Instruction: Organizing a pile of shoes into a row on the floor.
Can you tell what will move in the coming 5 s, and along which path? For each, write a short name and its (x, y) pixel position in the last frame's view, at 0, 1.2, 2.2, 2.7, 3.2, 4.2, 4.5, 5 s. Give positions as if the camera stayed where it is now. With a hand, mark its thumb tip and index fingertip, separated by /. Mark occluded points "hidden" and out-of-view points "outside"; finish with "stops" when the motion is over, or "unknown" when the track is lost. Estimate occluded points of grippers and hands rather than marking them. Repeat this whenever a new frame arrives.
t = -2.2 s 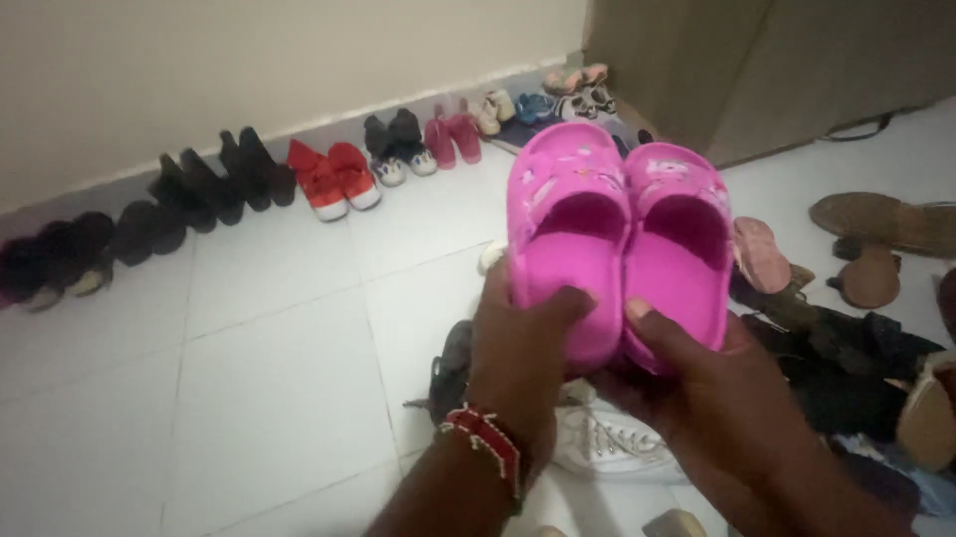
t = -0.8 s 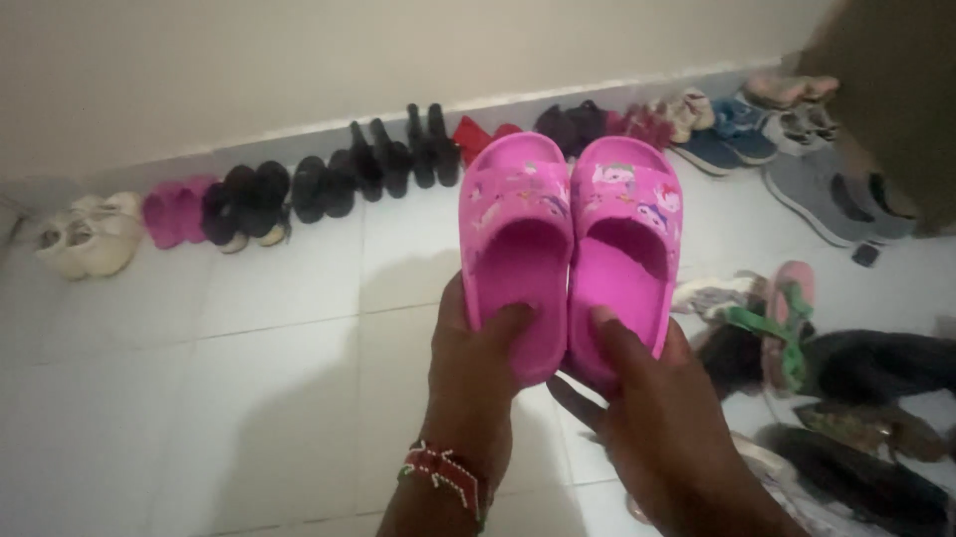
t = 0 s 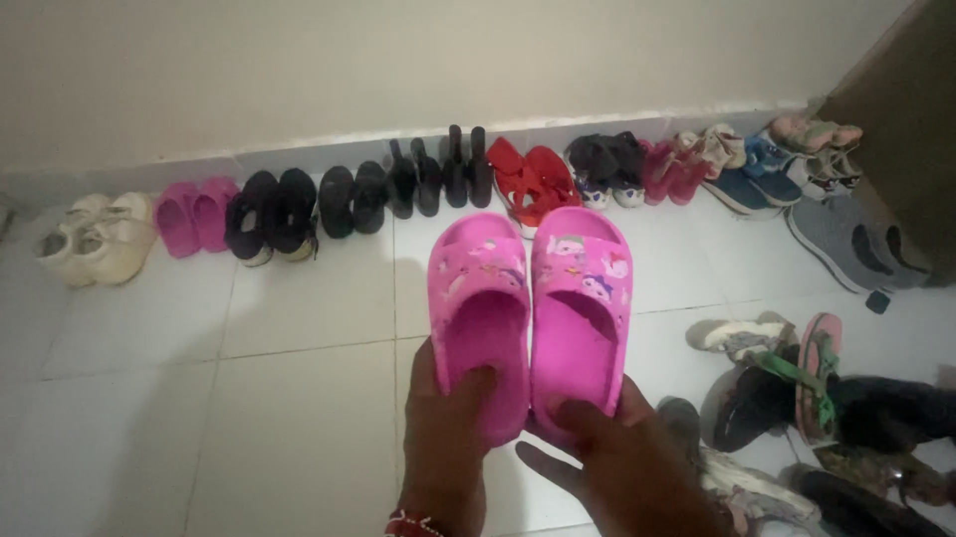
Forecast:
pink cartoon slide sandal: (480, 324) (533, 181) (529, 113) (523, 128) (510, 127) (490, 157) (482, 164) (483, 184)
pink cartoon slide sandal: (580, 321) (605, 211) (582, 141) (567, 138) (549, 147) (525, 164) (518, 168) (517, 178)
left hand: (486, 359)/(469, 328) (543, 185)/(523, 178) (537, 98)/(536, 105) (529, 128)/(517, 126) (520, 106)/(517, 117) (488, 154)/(489, 160) (481, 167)/(482, 172) (460, 226)/(463, 229)
right hand: (563, 393)/(562, 368) (601, 213)/(594, 216) (569, 125)/(569, 129) (572, 118)/(566, 116) (537, 147)/(540, 146) (526, 180)/(522, 176) (511, 169)/(506, 162) (527, 172)/(525, 171)

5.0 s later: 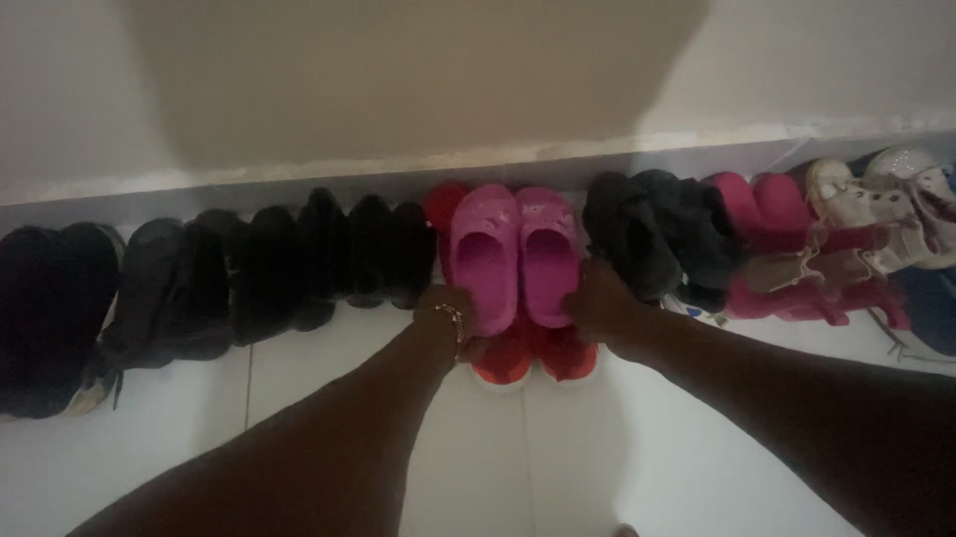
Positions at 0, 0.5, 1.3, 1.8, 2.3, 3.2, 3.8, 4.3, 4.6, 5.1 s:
pink cartoon slide sandal: (485, 258) (494, 265) (550, 287) (592, 337) stops
pink cartoon slide sandal: (548, 255) (557, 256) (630, 313) stops
left hand: (430, 361)/(436, 355) (460, 376)/(462, 374) (569, 301)/(557, 305) (807, 322)/(768, 330) outside unknown
right hand: (572, 295)/(567, 278) (575, 301)/(565, 283) (687, 326)/(678, 325) (897, 471)/(896, 453) outside outside unknown

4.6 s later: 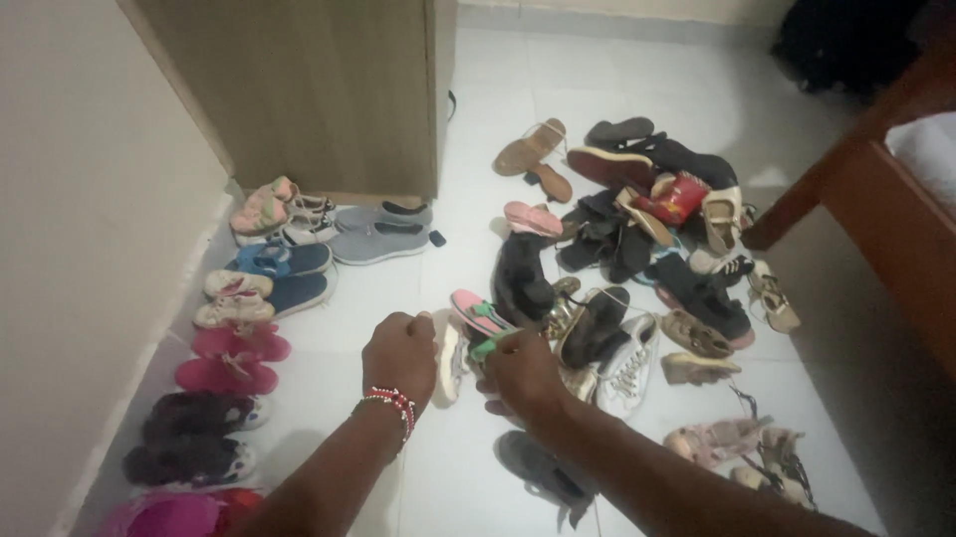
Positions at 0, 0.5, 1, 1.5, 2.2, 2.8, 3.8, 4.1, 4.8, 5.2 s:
left hand: (425, 313)/(427, 337) (522, 354)/(520, 379) (670, 398)/(658, 414) (767, 424)/(748, 439) (728, 373)/(713, 390) (631, 343)/(619, 360) (624, 342)/(618, 347) (622, 339)/(615, 346) (657, 310)/(650, 318) (639, 304)/(634, 315)
right hand: (489, 359)/(487, 356) (597, 384)/(596, 378) (761, 433)/(757, 423) (862, 460)/(848, 454) (838, 377)/(827, 382) (720, 332)/(714, 330) (710, 313)/(701, 311) (707, 299)/(696, 304) (706, 267)/(700, 264) (697, 269)/(690, 267)

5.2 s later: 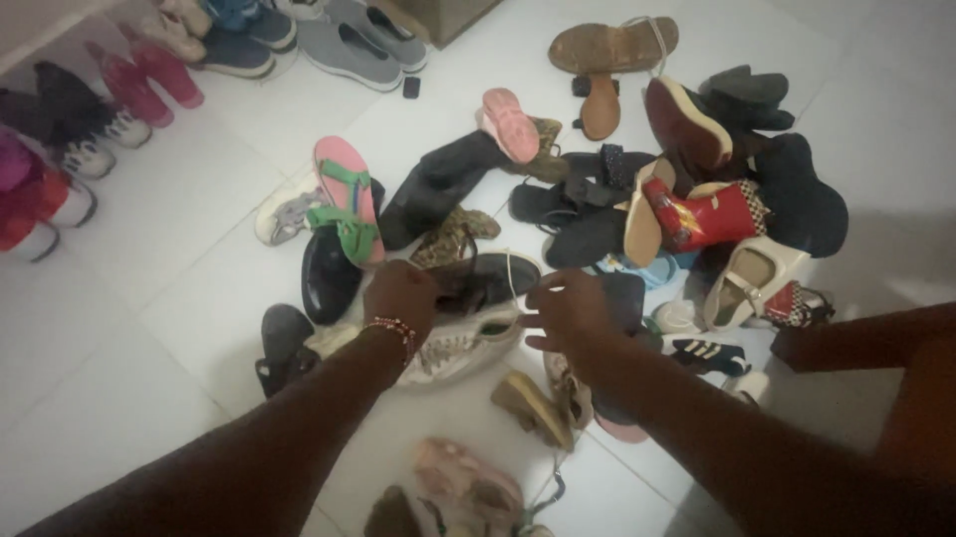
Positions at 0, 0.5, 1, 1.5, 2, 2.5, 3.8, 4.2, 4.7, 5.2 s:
black high-top sneaker with red sole: (481, 283) (481, 283) (481, 283) (481, 283) (481, 283) (479, 275) (510, 188) (553, 156) (574, 163) (583, 148)
black high-top sneaker with red sole: (690, 127) (690, 127) (690, 127) (690, 127) (690, 127) (690, 127) (690, 127) (690, 127) (690, 127) (688, 103)
left hand: (429, 277)/(423, 288) (367, 253)/(367, 259) (385, 266)/(371, 255) (428, 280)/(418, 265) (454, 288)/(443, 244) (441, 284)/(433, 276) (506, 172)/(500, 181) (578, 152)/(551, 148) (604, 154)/(585, 145) (604, 142)/(595, 146)
right hand: (529, 292)/(534, 285) (487, 260)/(494, 258) (474, 261)/(467, 270) (517, 270)/(511, 274) (526, 268)/(517, 272) (534, 268)/(524, 264) (549, 162)/(537, 190) (596, 163)/(580, 163) (624, 205)/(624, 166) (701, 91)/(723, 95)

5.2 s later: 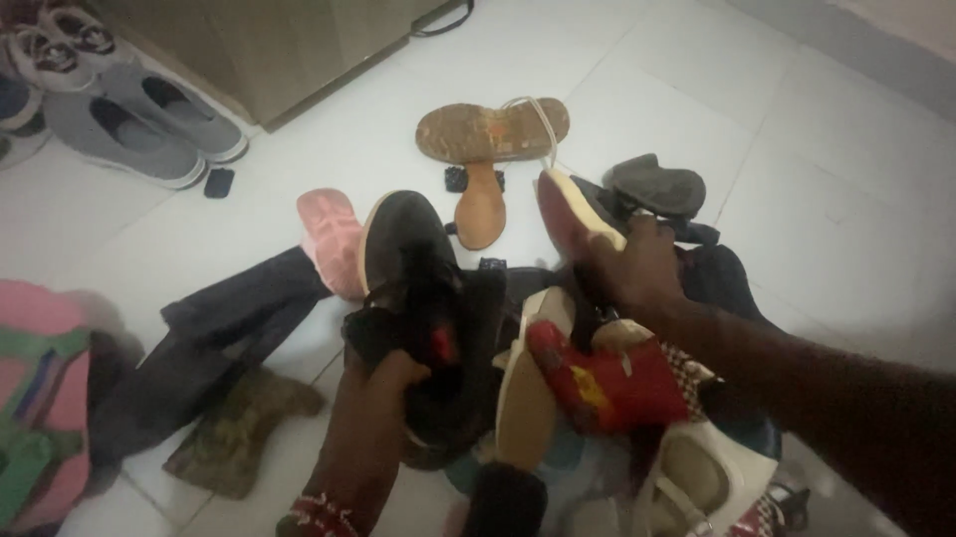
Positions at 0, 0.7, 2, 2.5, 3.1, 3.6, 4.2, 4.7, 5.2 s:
black high-top sneaker with red sole: (423, 324) (430, 328) (461, 312) (458, 319) (375, 317) (1, 476) hidden hidden hidden
black high-top sneaker with red sole: (593, 227) (601, 225) (609, 233) (608, 232) (590, 204) (467, 252) hidden hidden hidden
left hand: (414, 357)/(417, 346) (413, 333)/(412, 330) (459, 339)/(456, 310) (448, 355)/(451, 328) (300, 435)/(322, 380) unknown
right hand: (595, 233)/(629, 232) (600, 239)/(658, 206) (634, 285)/(648, 239) (602, 246)/(608, 261) (581, 291)/(611, 281) outside/(558, 482) unknown

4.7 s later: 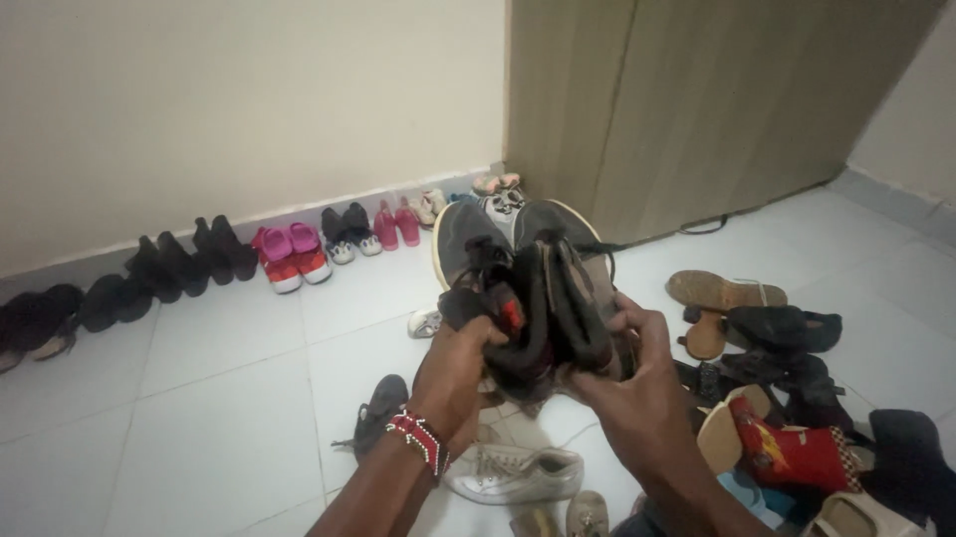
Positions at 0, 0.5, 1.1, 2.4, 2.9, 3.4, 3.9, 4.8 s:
black high-top sneaker with red sole: (485, 298) (504, 298) (521, 287) (486, 298) (478, 319) (470, 308) (478, 320) (514, 340)
black high-top sneaker with red sole: (569, 294) (586, 331) (598, 326) (644, 297) (650, 294) (645, 286) (646, 292) (598, 335)
left hand: (496, 333)/(496, 314) (501, 350)/(506, 325) (522, 318)/(521, 309) (468, 326)/(486, 324) (457, 321)/(472, 319) (433, 380)/(446, 378) (451, 354)/(464, 353) (475, 343)/(493, 340)
right hand: (568, 367)/(607, 321) (619, 314)/(585, 323) (616, 329)/(614, 306) (727, 315)/(694, 308) (707, 293)/(670, 284) (709, 312)/(667, 298) (717, 324)/(670, 313) (660, 357)/(657, 349)

